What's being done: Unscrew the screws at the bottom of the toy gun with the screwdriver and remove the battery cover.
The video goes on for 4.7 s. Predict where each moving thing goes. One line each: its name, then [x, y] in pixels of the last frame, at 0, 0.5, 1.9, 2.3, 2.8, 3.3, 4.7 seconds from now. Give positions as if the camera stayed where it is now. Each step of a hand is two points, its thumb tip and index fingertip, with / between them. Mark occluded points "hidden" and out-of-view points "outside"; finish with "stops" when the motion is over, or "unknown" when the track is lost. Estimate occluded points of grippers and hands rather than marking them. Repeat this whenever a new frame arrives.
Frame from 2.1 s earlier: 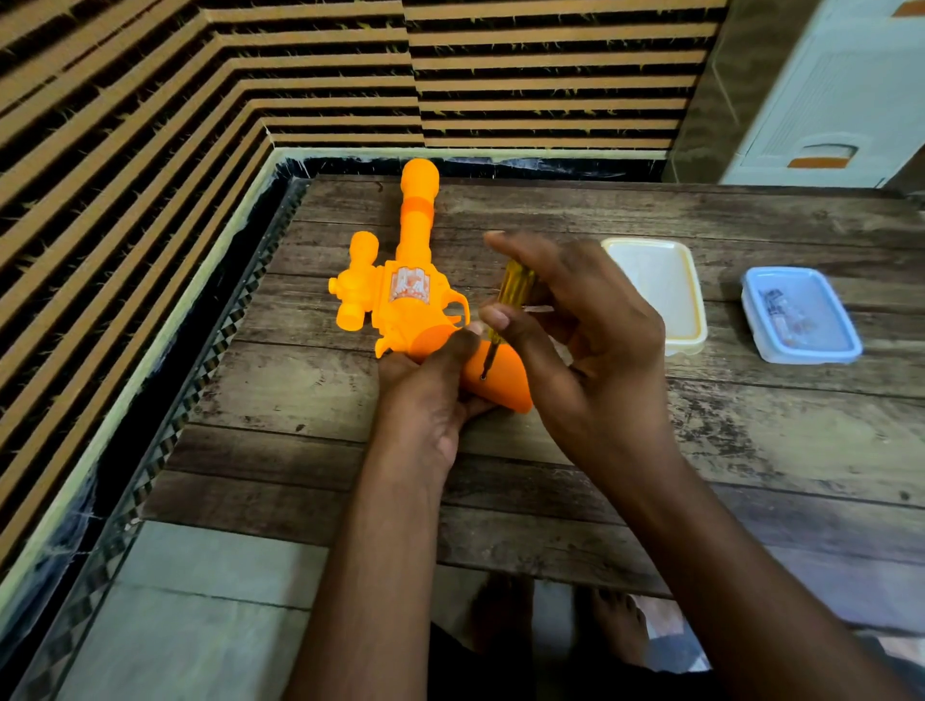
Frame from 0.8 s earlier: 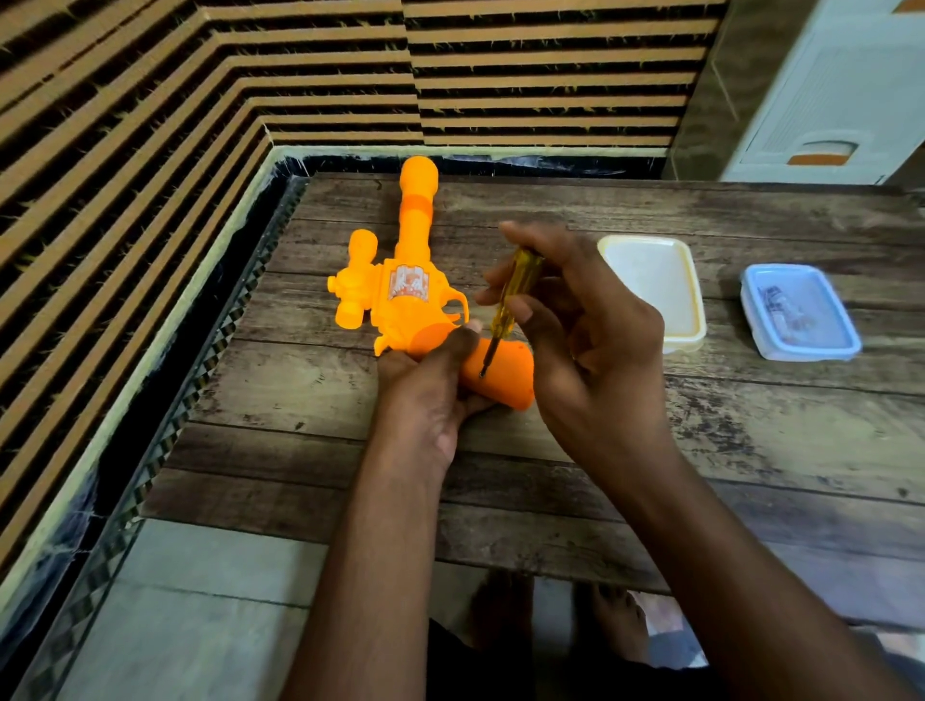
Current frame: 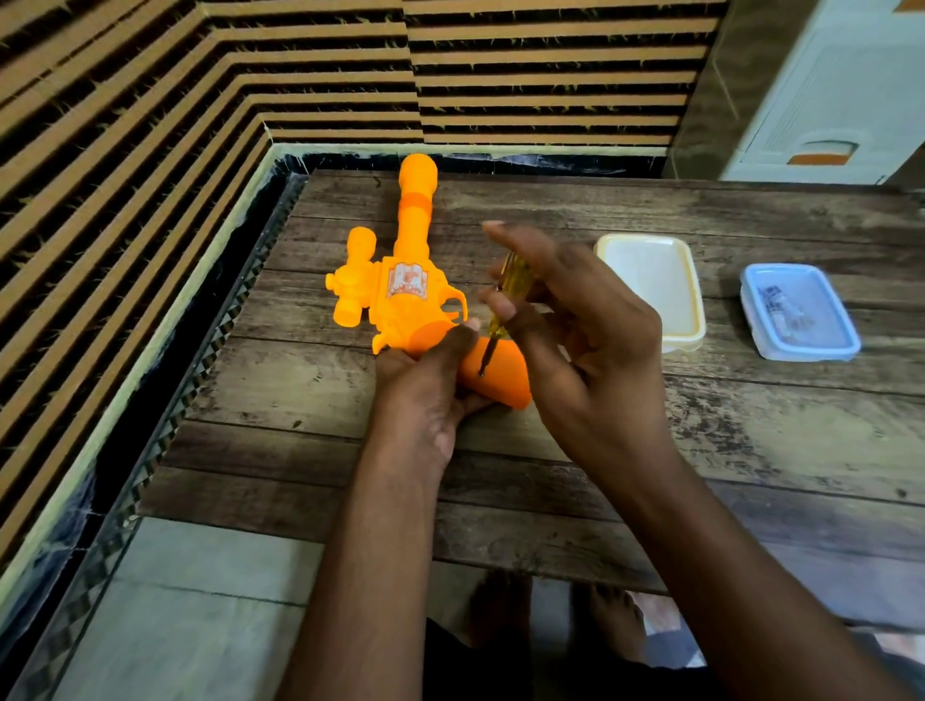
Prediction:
orange toy gun: [408, 292] [406, 292] [374, 295] [443, 231] [512, 240] [513, 234] [496, 228]
orange battery cover: [497, 366] [497, 366] [443, 369] [489, 354] hidden hidden hidden
left hand: [475, 325]/[464, 311] [475, 326]/[459, 313] [415, 334]/[406, 316] [495, 278]/[469, 268] [526, 283]/[481, 257] [522, 280]/[483, 259] [499, 279]/[473, 265]
right hand: [509, 293]/[510, 228] [517, 299]/[517, 236] [508, 361]/[487, 340] [506, 333]/[482, 324] [516, 353]/[493, 328] [498, 350]/[467, 318] [471, 369]/[461, 321]

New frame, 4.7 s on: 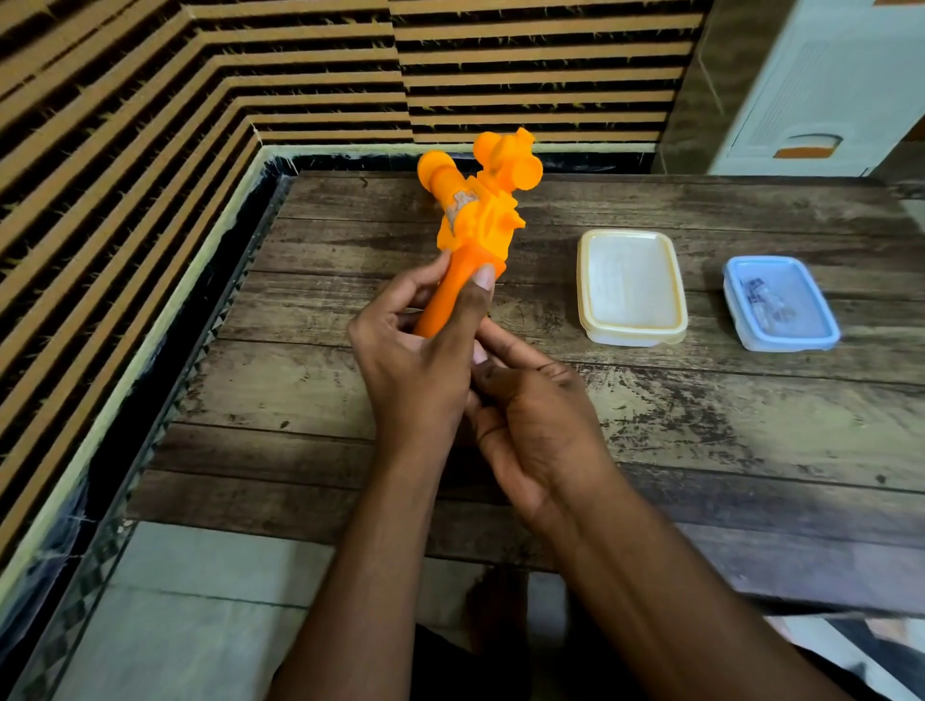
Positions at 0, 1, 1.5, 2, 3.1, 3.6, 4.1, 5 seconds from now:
orange toy gun: [477, 224] [499, 244] [457, 217] [374, 294] [376, 305] stops
orange battery cover: hidden hidden hidden [448, 377] [455, 376] [436, 367] [462, 368] [595, 400]
left hand: [481, 275]/[456, 262] [514, 291]/[479, 270] [462, 265]/[435, 261] [406, 325]/[407, 331] [413, 332]/[409, 330] [421, 335]/[415, 338] [423, 339]/[416, 348] [419, 328]/[405, 330]
right hand: [456, 366]/[446, 318] [482, 368]/[456, 326] [495, 355]/[489, 336] [554, 398]/[560, 403] [470, 426]/[457, 385] [463, 387]/[457, 344] [457, 429]/[477, 442] [634, 401]/[636, 409]

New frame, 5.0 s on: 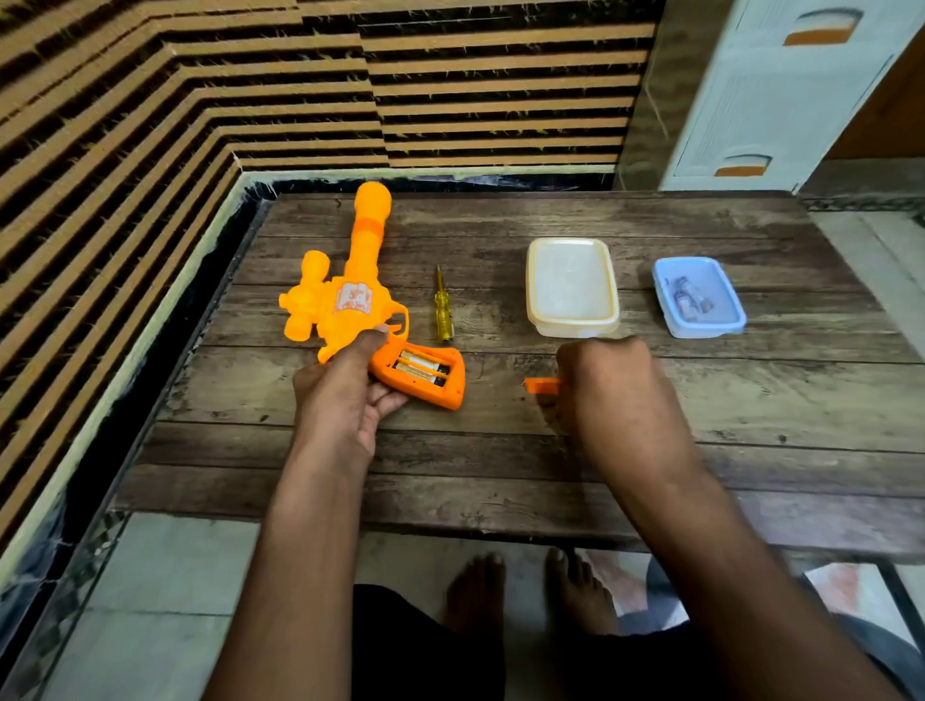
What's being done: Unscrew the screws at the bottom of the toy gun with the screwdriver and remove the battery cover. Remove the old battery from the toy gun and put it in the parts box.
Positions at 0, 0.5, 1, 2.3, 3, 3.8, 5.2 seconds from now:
yellow screwdriver: [442, 308] [442, 308] [442, 308] [441, 301] [438, 308] [426, 337] [412, 315]
orange battery cover: [543, 386] [550, 398] [547, 407] [502, 378] stops
right hand: [573, 383]/[574, 389] [570, 416]/[565, 408] [550, 449]/[564, 403] [447, 352]/[438, 347] [490, 292]/[472, 285] [472, 322]/[440, 317] [444, 296]/[419, 290]

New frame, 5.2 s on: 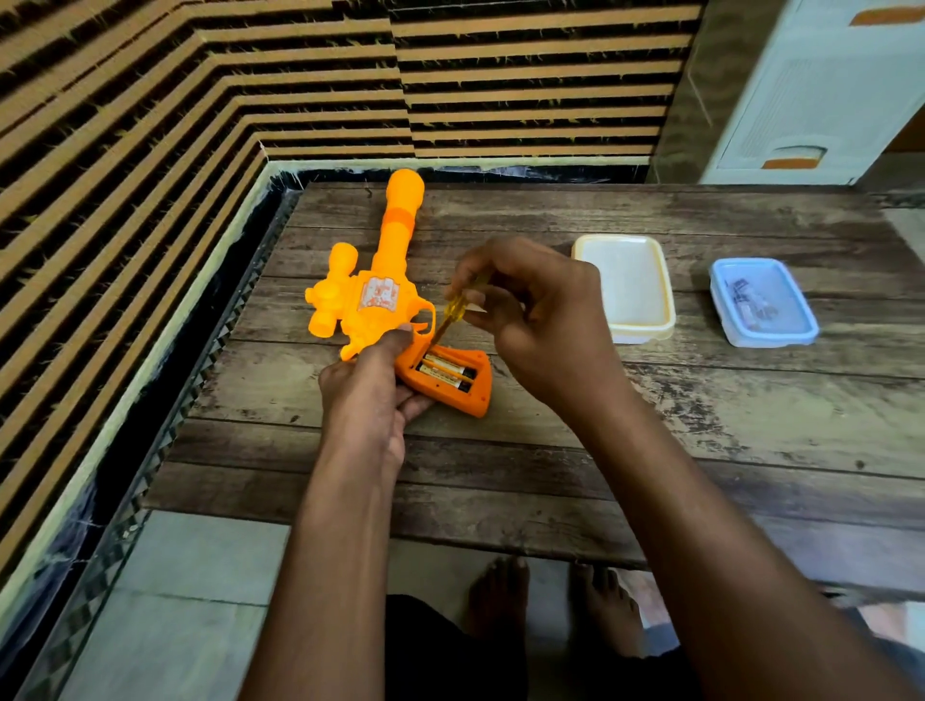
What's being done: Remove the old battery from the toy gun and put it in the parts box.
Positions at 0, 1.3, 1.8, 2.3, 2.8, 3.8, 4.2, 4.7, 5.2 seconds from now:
yellow screwdriver: [451, 314] [417, 258] [433, 271] [448, 283] [458, 289] [484, 304] [477, 309] [489, 329] [503, 294]
AA battery: [448, 366] [462, 359] [471, 282] stops
AA battery: [442, 377] [442, 377] [442, 377] [442, 377] [442, 377] [442, 377] [442, 377] [442, 377] [438, 357]
right hand: [488, 294]/[463, 288] [424, 230]/[392, 227] [471, 267]/[437, 279] [424, 331]/[433, 328] [466, 306]/[466, 298] [488, 286]/[480, 240] [481, 290]/[468, 253] [496, 313]/[490, 283] [528, 261]/[539, 234]

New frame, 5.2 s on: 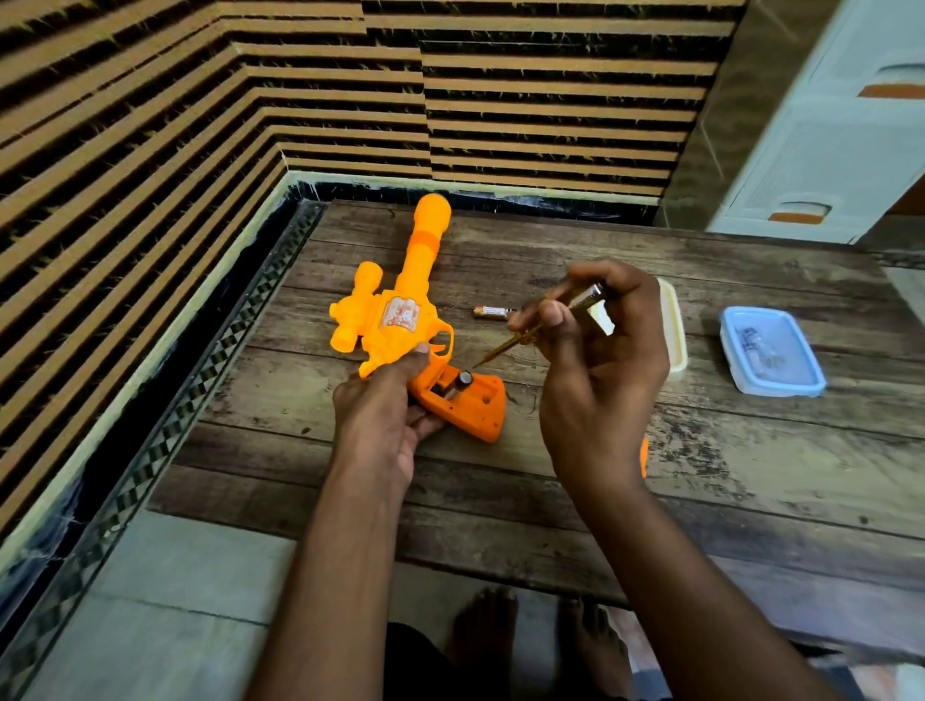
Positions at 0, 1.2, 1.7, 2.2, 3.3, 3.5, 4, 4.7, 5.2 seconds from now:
orange toy gun: [399, 324] [395, 302] [370, 309] [371, 310] [464, 262] [416, 263] [361, 332] stops
yellow screwdriver: [532, 331] hidden hidden [449, 287] [455, 278] stops
AA battery: [458, 384] [481, 333] stops
AA battery: hidden [453, 395] [432, 395] [432, 399] [470, 362] [476, 355] [482, 351] [480, 336] [480, 336]
white plastic box: [672, 344] [672, 344] [672, 344] [672, 344] [672, 344] [672, 344] [672, 344] [672, 344] [628, 304]
cream-rimmed box lid: [666, 324] [666, 324] [666, 324] [666, 324] [666, 324] [666, 324] [666, 324] [666, 324] [655, 289]
left hand: [428, 347]/[417, 349] [427, 314]/[417, 348] [392, 327]/[396, 345] [395, 337]/[401, 357] [487, 302]/[448, 299] [437, 298]/[432, 316] [378, 351]/[384, 388] [462, 336]/[451, 340] [530, 325]/[542, 326]
right hand: [557, 301]/[572, 277] [506, 331]/[509, 325] [461, 281]/[444, 287] [461, 289]/[432, 276] [456, 389]/[441, 364] [476, 367]/[462, 348] [509, 360]/[507, 362] [571, 337]/[580, 331] [626, 323]/[637, 330]

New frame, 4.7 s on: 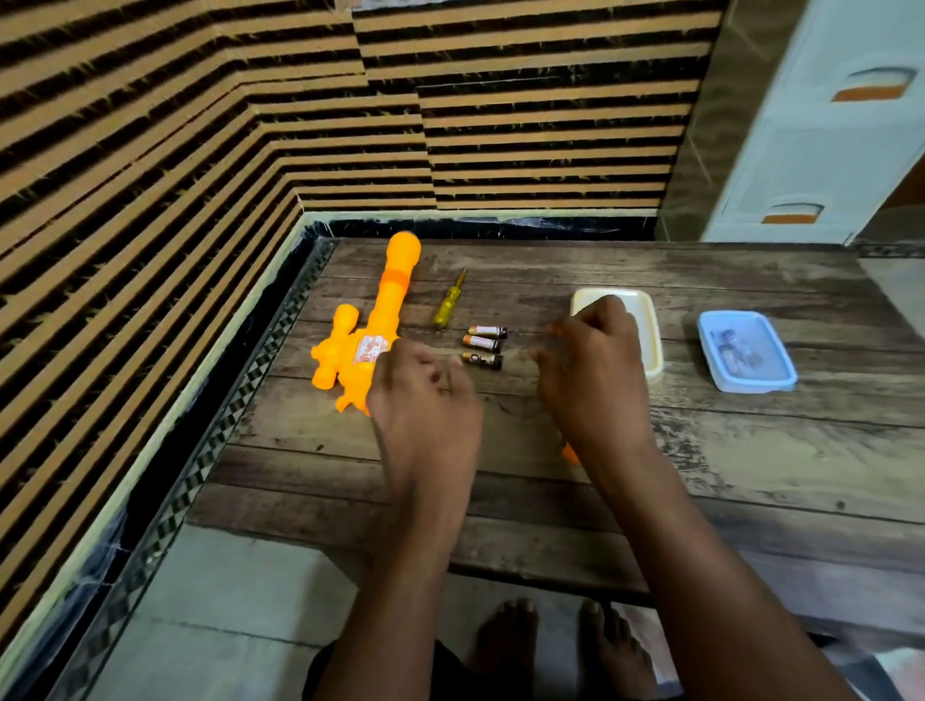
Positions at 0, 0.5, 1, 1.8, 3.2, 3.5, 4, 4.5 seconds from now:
white plastic box: [645, 344] [603, 316] [553, 318] [529, 327] [603, 345] [600, 344] [626, 352] [622, 352]
cream-rimmed box lid: [633, 324] [625, 301] [574, 293] [546, 301] [622, 296] [673, 266] [652, 276] [616, 296]
left hand: [449, 354]/[439, 358] [512, 340]/[522, 340] [519, 301]/[549, 304] [519, 289]/[535, 301] [567, 333]/[586, 318] [557, 354]/[569, 362] [590, 345]/[573, 360] [533, 327]/[531, 322]
right hand: [550, 349]/[558, 343] [601, 333]/[614, 338] [593, 304]/[590, 285] [564, 331]/[564, 310] [673, 325]/[663, 302] [717, 293]/[702, 305] [691, 302]/[684, 311] [673, 319]/[659, 294]

